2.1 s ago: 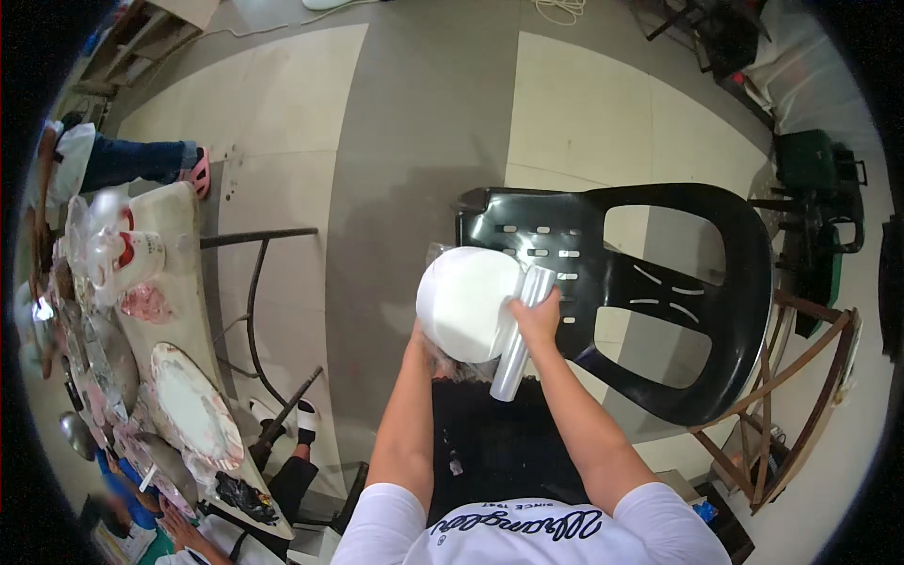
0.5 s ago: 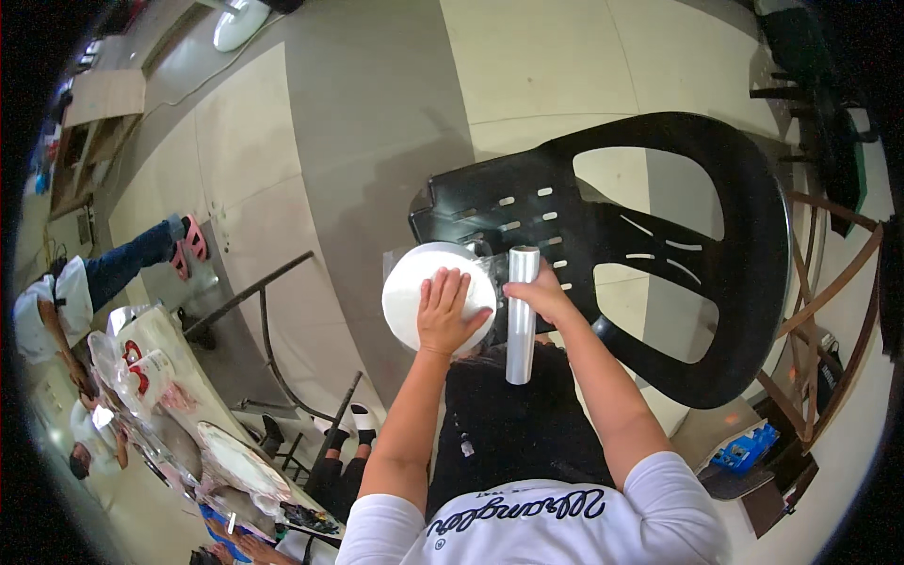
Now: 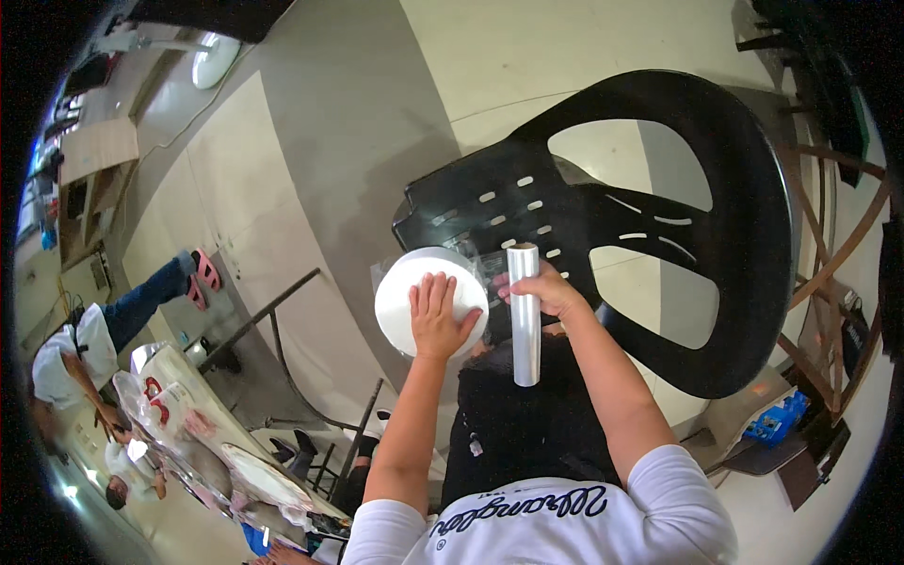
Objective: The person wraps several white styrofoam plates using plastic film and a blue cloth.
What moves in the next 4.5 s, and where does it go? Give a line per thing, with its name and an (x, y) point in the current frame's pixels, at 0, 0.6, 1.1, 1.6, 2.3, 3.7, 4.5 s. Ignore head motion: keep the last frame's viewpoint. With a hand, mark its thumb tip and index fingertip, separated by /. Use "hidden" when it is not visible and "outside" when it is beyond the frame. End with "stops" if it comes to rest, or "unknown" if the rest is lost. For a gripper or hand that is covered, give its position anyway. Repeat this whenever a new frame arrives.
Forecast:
round white styrofoam block: (431, 302) (441, 306) (439, 308) (438, 303) (446, 302) (454, 293) (457, 286)
roll of clear plastic film: (524, 315) (525, 302) (523, 299) (515, 295) (533, 290) (510, 241) (491, 228)
left hand: (477, 311)/(452, 280) (454, 302)/(447, 255) (455, 278)/(449, 246) (452, 276)/(470, 250) (453, 300)/(465, 279) (458, 299)/(486, 266) (448, 239)/(451, 218)
right hand: (515, 286)/(507, 263) (516, 273)/(491, 249) (509, 280)/(490, 256) (500, 285)/(484, 244) (516, 277)/(508, 241) (494, 252)/(509, 219) (481, 242)/(497, 212)

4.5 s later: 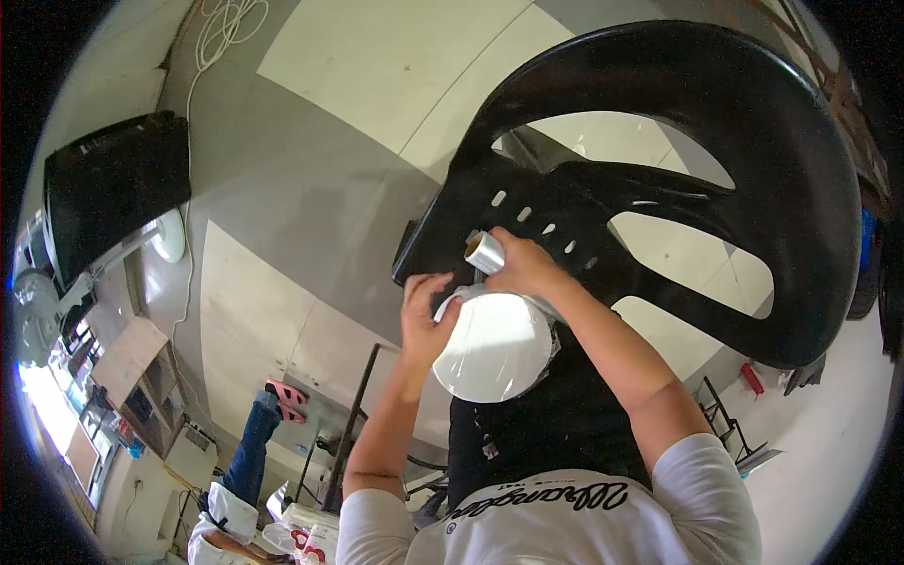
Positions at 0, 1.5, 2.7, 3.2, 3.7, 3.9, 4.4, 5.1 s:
round white styrofoam block: (492, 345) (445, 400) outside outside outside (432, 543) (489, 323) (474, 337)
roll of clear plastic film: (494, 260) (535, 386) outside hidden outside outside (504, 364) (508, 350)
left hand: (459, 304)/(449, 284) (398, 440)/(406, 386) outside outside outside outside/(416, 508) (444, 324)/(465, 302) (464, 354)/(433, 339)
right hand: (492, 282)/(492, 238) (461, 362)/(454, 320) unknown

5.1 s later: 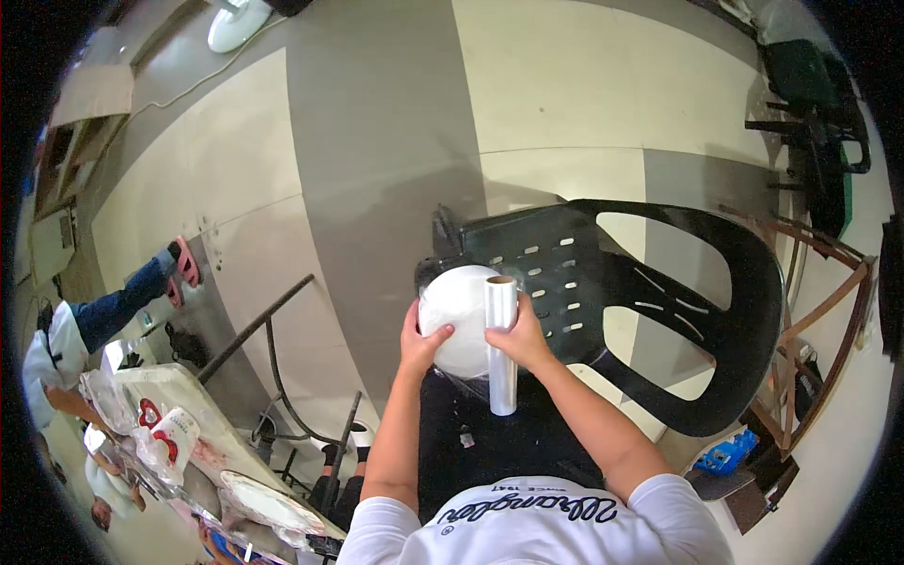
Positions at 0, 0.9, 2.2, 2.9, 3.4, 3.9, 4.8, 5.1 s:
round white styrofoam block: (465, 321) (470, 319) (426, 409) (553, 491) (681, 504) (789, 535) hidden hidden
roll of clear plastic film: (501, 345) (532, 346) (633, 462) (679, 471) (716, 450) (774, 488) (813, 484) (782, 499)
left hand: (453, 327)/(420, 300) (449, 324)/(423, 297) (335, 443)/(357, 364) outside/(491, 469) outside/(637, 516) outside/(760, 561) unknown
right hand: (488, 330)/(509, 293) (522, 330)/(524, 293) (688, 423)/(652, 375) (776, 426)/(728, 392) (807, 402)/(811, 358) (756, 533)/(847, 449) (726, 530)/(819, 466) (660, 546)/(749, 513)

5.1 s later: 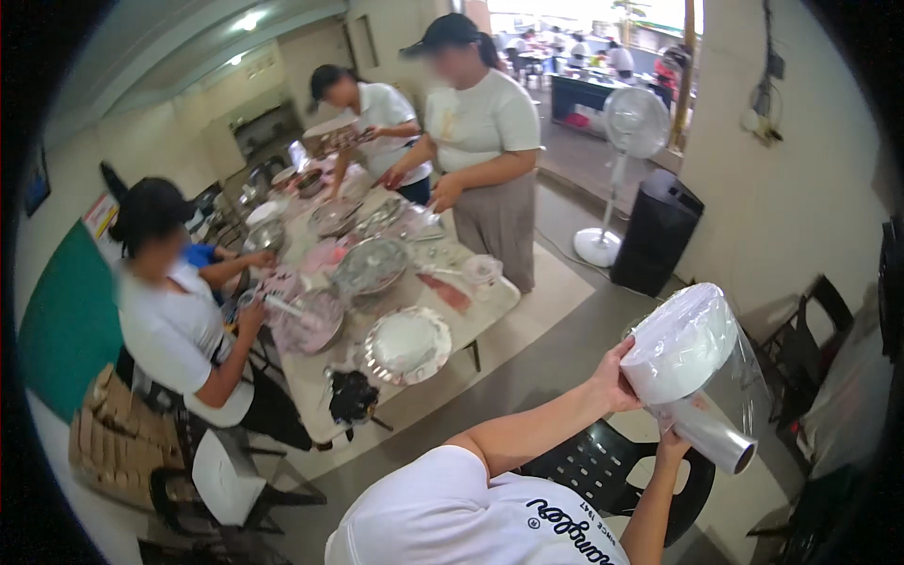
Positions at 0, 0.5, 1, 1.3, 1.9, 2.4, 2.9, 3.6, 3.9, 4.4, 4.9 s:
round white styrofoam block: (679, 343) (626, 324) (559, 305) (528, 295) (519, 299) (518, 296) (511, 297) (527, 332) (525, 357) (539, 366) (550, 383)
roll of clear plastic film: (705, 434) (662, 407) (599, 381) (567, 362) (564, 362) (570, 369) (567, 370) (549, 360) (533, 348) stops
left hand: (635, 338)/(659, 346) (578, 328)/(608, 333) (515, 306)/(542, 310) (487, 298)/(512, 298) (479, 305)/(500, 300) (479, 306)/(498, 302) (474, 307)/(486, 303) (510, 331)/(499, 326) (508, 338)/(519, 340) (510, 340)/(521, 341) (521, 348)/(533, 350)
right hand: (663, 413)/(690, 399) (616, 406)/(646, 384) (562, 382)/(586, 363) (536, 368)/(552, 353) (529, 369)/(550, 358) (567, 363)/(574, 357) (577, 359)/(584, 352) (570, 331)/(571, 343) (553, 353)/(573, 333) (561, 375)/(559, 341) (556, 374)/(568, 336)

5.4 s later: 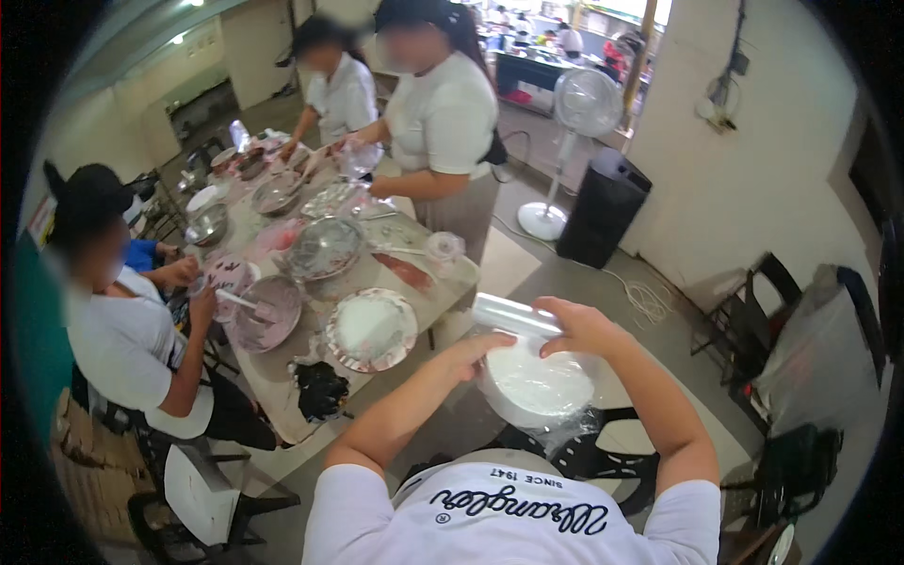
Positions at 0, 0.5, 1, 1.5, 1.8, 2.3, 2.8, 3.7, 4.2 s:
round white styrofoam block: (538, 376) (543, 383) (536, 371) (525, 383) (526, 386) (515, 406) (511, 410) (504, 407) (475, 388)
roll of clear plastic film: (524, 318) (558, 317) (586, 325) (581, 351) (589, 358) (587, 383) (579, 389) (570, 389) (570, 375)
left hand: (514, 341)/(519, 341) (522, 347)/(528, 352) (513, 328)/(522, 323) (513, 345)/(526, 333) (504, 352)/(523, 337) (507, 367)/(521, 343) (506, 347)/(509, 346) (467, 396)/(465, 363) (429, 381)/(446, 367)
right hand: (547, 353)/(543, 306) (561, 316)/(553, 292) (579, 318)/(567, 302) (572, 343)/(560, 316) (578, 345)/(563, 332) (579, 390)/(562, 352) (572, 389)/(558, 357) (562, 379)/(552, 349) (567, 359)/(541, 320)

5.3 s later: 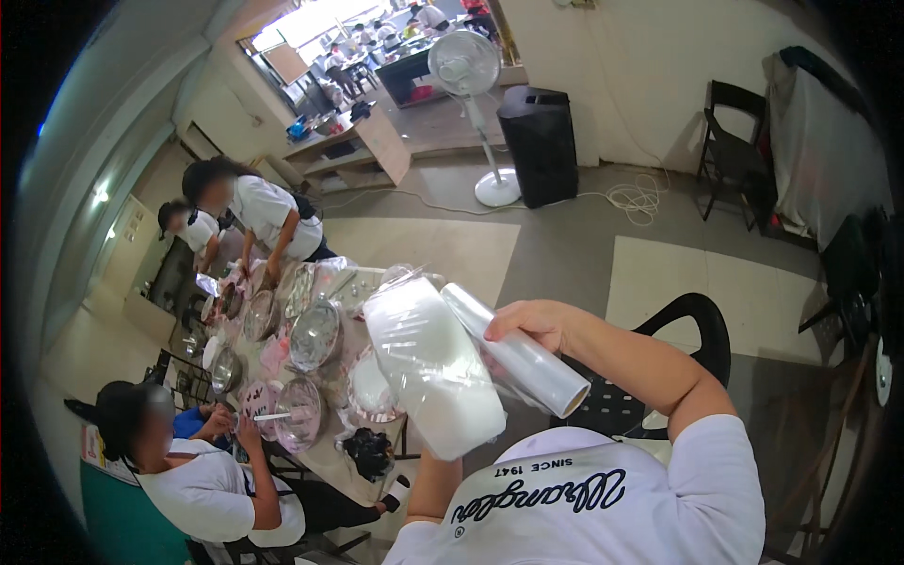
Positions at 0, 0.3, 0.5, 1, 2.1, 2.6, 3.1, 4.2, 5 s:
round white styrofoam block: (434, 367) (438, 362) (452, 349) (331, 301) (432, 328) (458, 300) (446, 333) (461, 370) (454, 371)
roll of clear plastic film: (516, 349) (519, 350) (535, 359) (556, 376) (626, 342) (626, 342) hidden hidden hidden
left hand: (410, 371)/(443, 340) (417, 363)/(450, 336) (417, 357)/(451, 332) (424, 337)/(457, 318) (449, 316)/(479, 301) (468, 300)/(505, 281) (440, 328)/(476, 302) (413, 386)/(421, 367) (410, 392)/(400, 353)
right hand: (486, 332)/(474, 337) (488, 343)/(473, 337) (492, 347)/(483, 338) (547, 383)/(556, 358) (592, 335)/(605, 318) (488, 302)/(474, 272) (492, 318)/(486, 308) (513, 321)/(512, 326) (519, 324)/(517, 325)

